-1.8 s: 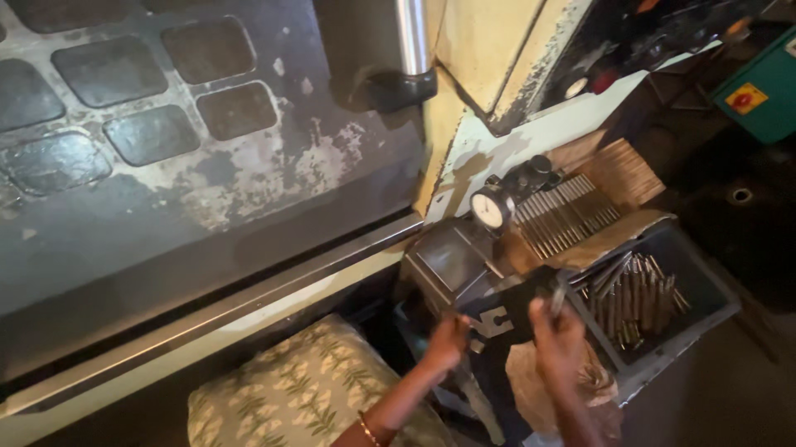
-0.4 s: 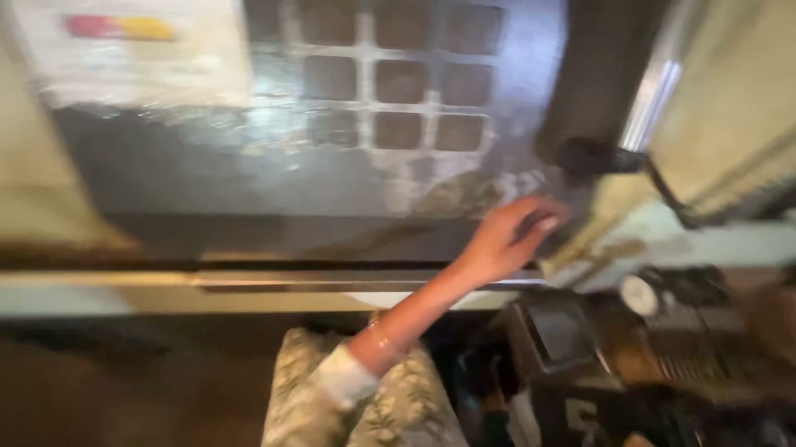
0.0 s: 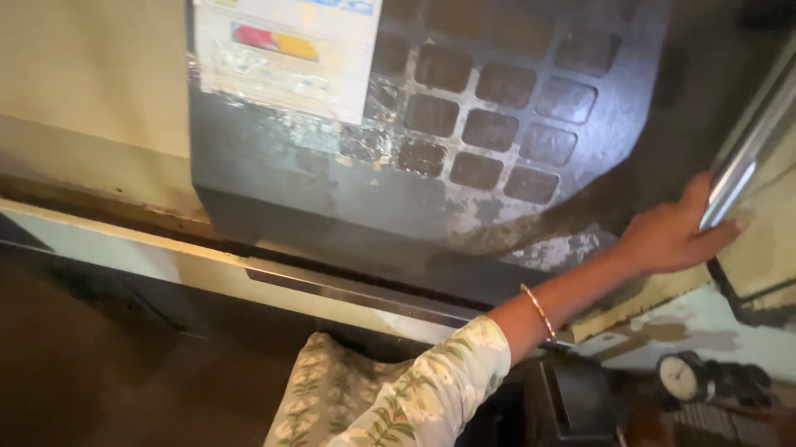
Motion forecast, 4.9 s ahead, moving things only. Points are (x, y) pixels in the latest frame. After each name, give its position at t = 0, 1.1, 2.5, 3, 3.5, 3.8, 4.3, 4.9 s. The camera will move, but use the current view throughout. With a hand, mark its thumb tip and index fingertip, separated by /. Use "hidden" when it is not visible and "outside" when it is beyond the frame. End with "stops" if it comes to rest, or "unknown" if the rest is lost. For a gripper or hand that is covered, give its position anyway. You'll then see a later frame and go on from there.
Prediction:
short steel rod: hidden outside (764, 135) (766, 134) (761, 134) (756, 135) (768, 137) (769, 137)
left hand: (741, 230)/(713, 179) (758, 280)/(733, 232) (700, 267)/(729, 236) (698, 265)/(728, 234) (695, 264)/(725, 232) (691, 265)/(723, 233) (701, 267)/(731, 235) (702, 268)/(733, 230)
right hand: (632, 358)/(637, 347) outside (765, 112)/(765, 113) (770, 117)/(764, 122) (771, 121)/(762, 124) (772, 120)/(760, 123) (775, 119)/(770, 120) (780, 125)/(774, 122)

